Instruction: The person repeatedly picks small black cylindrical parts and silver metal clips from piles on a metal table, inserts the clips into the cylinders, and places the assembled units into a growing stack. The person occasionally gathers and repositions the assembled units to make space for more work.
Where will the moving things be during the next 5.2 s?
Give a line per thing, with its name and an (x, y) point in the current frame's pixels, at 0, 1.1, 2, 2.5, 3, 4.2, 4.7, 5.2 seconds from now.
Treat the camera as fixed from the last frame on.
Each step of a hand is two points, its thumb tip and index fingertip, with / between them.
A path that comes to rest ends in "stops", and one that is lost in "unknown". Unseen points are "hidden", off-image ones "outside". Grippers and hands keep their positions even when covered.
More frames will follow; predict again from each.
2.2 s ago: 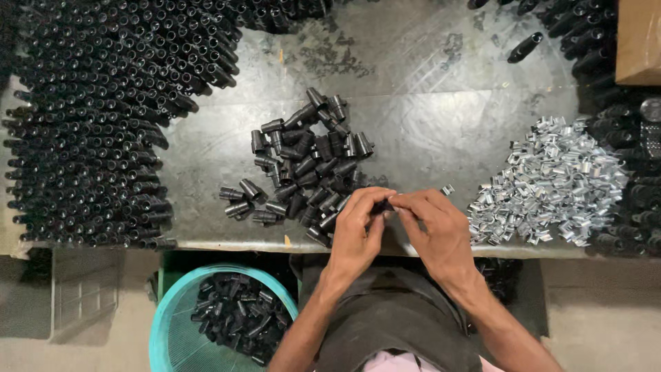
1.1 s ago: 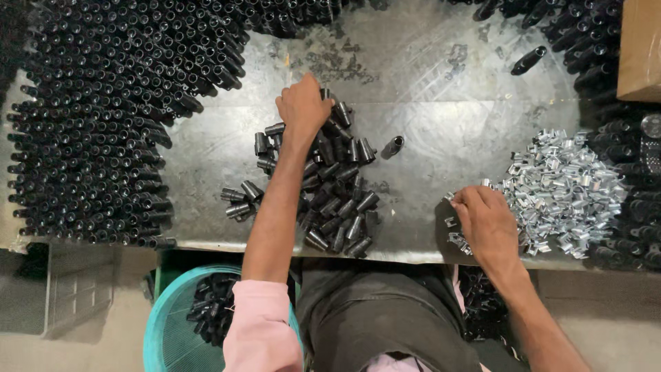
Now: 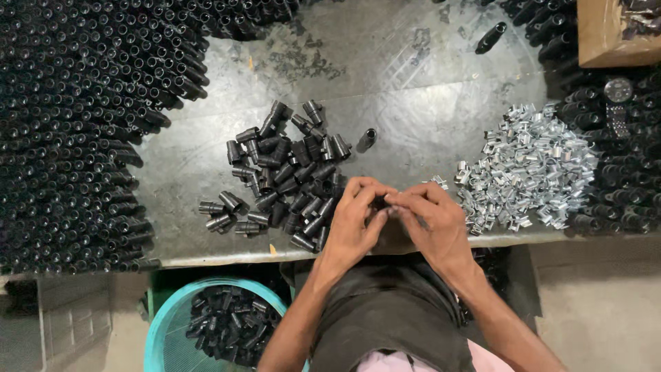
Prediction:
black plastic cylinder: (380, 204) (349, 98) stops
black plastic cylinder: (274, 118) (274, 118) (274, 118) (274, 118) (274, 118) (274, 118) (274, 118) (273, 104)
black plastic cylinder: hidden hidden hidden hidden (189, 85) (176, 84) (182, 78) hidden
left hand: (387, 211)/(390, 191) (190, 111)/(116, 147) (204, 69)/(122, 93) (212, 60)/(126, 79) (195, 94)/(135, 106) (197, 83)/(163, 85) (193, 67)/(177, 73) (288, 106)/(275, 85)
right hand: (402, 209)/(394, 196) (398, 200)/(404, 190) (398, 195)/(402, 187) (399, 194)/(404, 187) (399, 194)/(403, 186) (398, 195)/(403, 188) (400, 195)/(405, 186) (394, 189)/(391, 181)

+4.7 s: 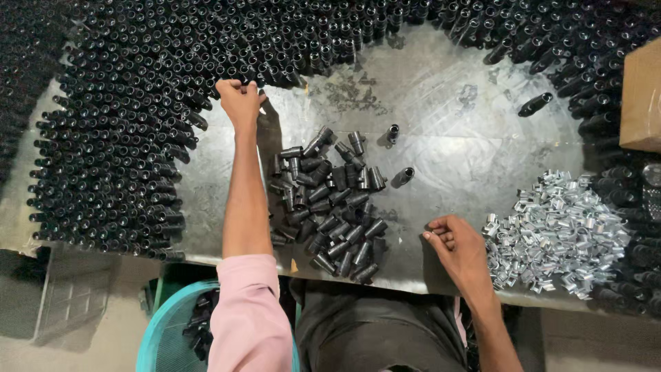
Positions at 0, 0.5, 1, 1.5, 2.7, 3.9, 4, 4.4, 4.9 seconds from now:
black plastic cylinder: (319, 142) (323, 128) (389, 244) (436, 163) (436, 140) stops
black plastic cylinder: hidden hidden hidden hidden (403, 226) (423, 199) (427, 136) (423, 117) (423, 117)
black plastic cylinder: hidden hidden hidden hidden (350, 129) (350, 129) (350, 129) (345, 126) (402, 225)
silver metal clip: (427, 231) (421, 226) (396, 241) hidden hidden hidden hidden hidden hidden
left hand: (252, 81)/(236, 83) (337, 132)/(329, 111) (390, 255)/(395, 231) (436, 171)/(437, 158) (407, 235)/(409, 215) (414, 211)/(417, 196) (425, 147)/(425, 132) (347, 129)/(341, 108) (406, 233)/(404, 215)
right hand: (427, 234)/(433, 226) (423, 227)/(421, 219) (406, 247)/(404, 237) (460, 239)/(465, 225) (428, 228)/(424, 214) (460, 242)/(467, 235) (464, 240)/(477, 236) (464, 235)/(467, 226) (464, 230)/(469, 222)

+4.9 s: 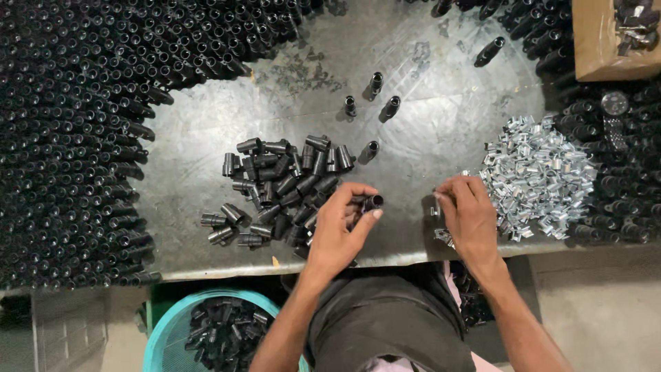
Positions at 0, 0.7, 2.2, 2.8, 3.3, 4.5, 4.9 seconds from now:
black plastic cylinder: (370, 203) (372, 212) (312, 93) stops
black plastic cylinder: (317, 142) (317, 142) (366, 172) (337, 82) (329, 70) stops
black plastic cylinder: hidden hidden hidden hidden hidden (387, 192) (352, 55)
silver metal clip: (438, 193) (386, 206) hidden hidden hidden hidden hidden
silver metal clip: hidden hidden hidden (487, 146) (439, 164) (393, 195) hidden
left hand: (377, 210)/(372, 192) (381, 224)/(380, 201) (358, 182)/(372, 164) (342, 97)/(338, 78) (321, 149)/(320, 127) (389, 204)/(384, 185) (356, 66)/(344, 44)
right hand: (437, 195)/(440, 185) (394, 215)/(389, 203) (391, 183)/(387, 172) (482, 150)/(486, 135) (438, 169)/(435, 154) (407, 201)/(401, 186) (441, 181)/(446, 175)

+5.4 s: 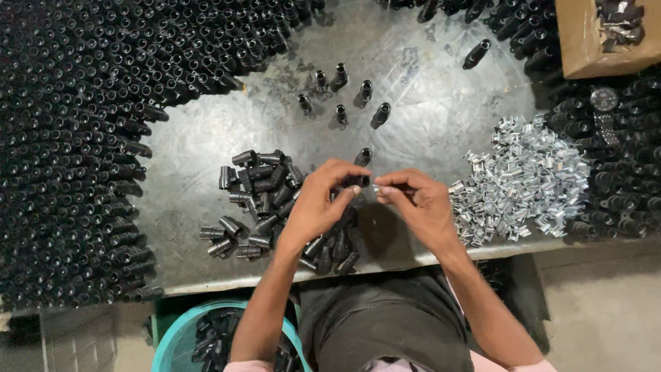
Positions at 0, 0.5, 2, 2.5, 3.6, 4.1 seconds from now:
black plastic cylinder: (358, 182) (400, 164) (395, 150) stops
black plastic cylinder: hidden hidden (358, 211) (346, 217) (334, 138) (334, 138)
black plastic cylinder: hidden hidden hidden hidden (366, 236) (326, 153)
silver metal clip: hidden (472, 157) (374, 210) hidden hidden hidden
left hand: (358, 191)/(363, 174) (400, 177)/(401, 158) (364, 216)/(364, 195) (358, 223)/(350, 206) (373, 244)/(371, 223) (328, 162)/(316, 153)
right hand: (387, 190)/(381, 180) (469, 159)/(465, 145) (384, 216)/(377, 205) (418, 215)/(415, 194) (388, 239)/(381, 227) (470, 190)/(469, 180)

